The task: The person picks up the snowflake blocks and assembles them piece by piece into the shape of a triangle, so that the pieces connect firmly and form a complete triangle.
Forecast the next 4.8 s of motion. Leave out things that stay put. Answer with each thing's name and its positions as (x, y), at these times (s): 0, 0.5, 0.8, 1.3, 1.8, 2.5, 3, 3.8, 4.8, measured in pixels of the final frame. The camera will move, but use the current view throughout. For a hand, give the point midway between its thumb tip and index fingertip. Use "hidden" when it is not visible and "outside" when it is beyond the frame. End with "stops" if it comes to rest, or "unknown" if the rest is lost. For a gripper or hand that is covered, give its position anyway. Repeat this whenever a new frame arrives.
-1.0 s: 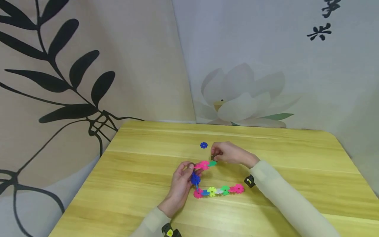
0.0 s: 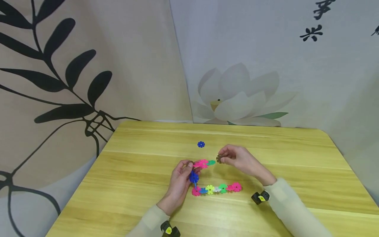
multicolored snowflake block chain: (210, 190) (212, 190) (212, 191) (213, 191) (212, 192) (211, 196) (210, 198) (208, 195) (205, 195)
brown snowflake block: (219, 159) (221, 162) (222, 163) (223, 165) (222, 167) (221, 167) (221, 168) (218, 165) (215, 164)
left hand: (190, 163) (193, 163) (198, 163) (203, 165) (204, 164) (204, 164) (204, 165) (200, 163) (197, 164)
right hand: (216, 158) (218, 162) (219, 162) (219, 165) (219, 167) (218, 167) (218, 167) (217, 147) (197, 147)

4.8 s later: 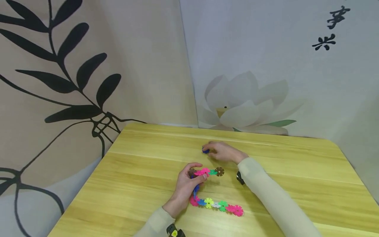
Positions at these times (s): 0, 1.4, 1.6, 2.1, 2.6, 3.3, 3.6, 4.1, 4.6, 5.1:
blue snowflake block: (205, 151) (222, 160) (224, 160) (229, 165) (232, 168) (233, 173) stops
right hand: (202, 152) (216, 160) (218, 161) (225, 164) (229, 168) (230, 170) (229, 170) stops

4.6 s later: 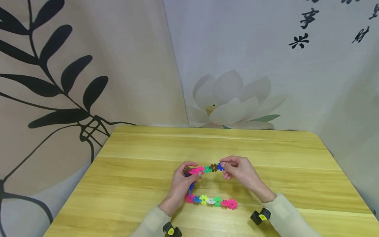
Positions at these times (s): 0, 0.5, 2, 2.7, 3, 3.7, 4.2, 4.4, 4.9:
multicolored snowflake block chain: (204, 199) (204, 200) (205, 200) (204, 199) (203, 198) (203, 195) (204, 190) (205, 188) (206, 185)
left hand: (196, 169) (196, 169) (196, 170) (196, 169) (195, 168) (194, 167) (188, 161) (189, 162) (191, 163)
right hand: (217, 164) (217, 164) (216, 165) (227, 180) (229, 198) (226, 192) (223, 179) (223, 176) (222, 171)

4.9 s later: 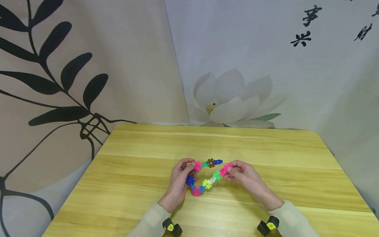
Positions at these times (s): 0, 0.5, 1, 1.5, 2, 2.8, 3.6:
multicolored snowflake block chain: (207, 184) (207, 182) (207, 182) (208, 182) (209, 182) (212, 180) (220, 173)
brown snowflake block: (211, 163) (209, 162) (210, 163) (211, 165) (211, 163) (213, 161) (214, 156)
blue snowflake block: (218, 162) (217, 162) (217, 163) (218, 164) (219, 162) (220, 160) (219, 151)
right hand: (223, 169) (222, 165) (222, 164) (222, 164) (222, 163) (221, 158) (221, 147)

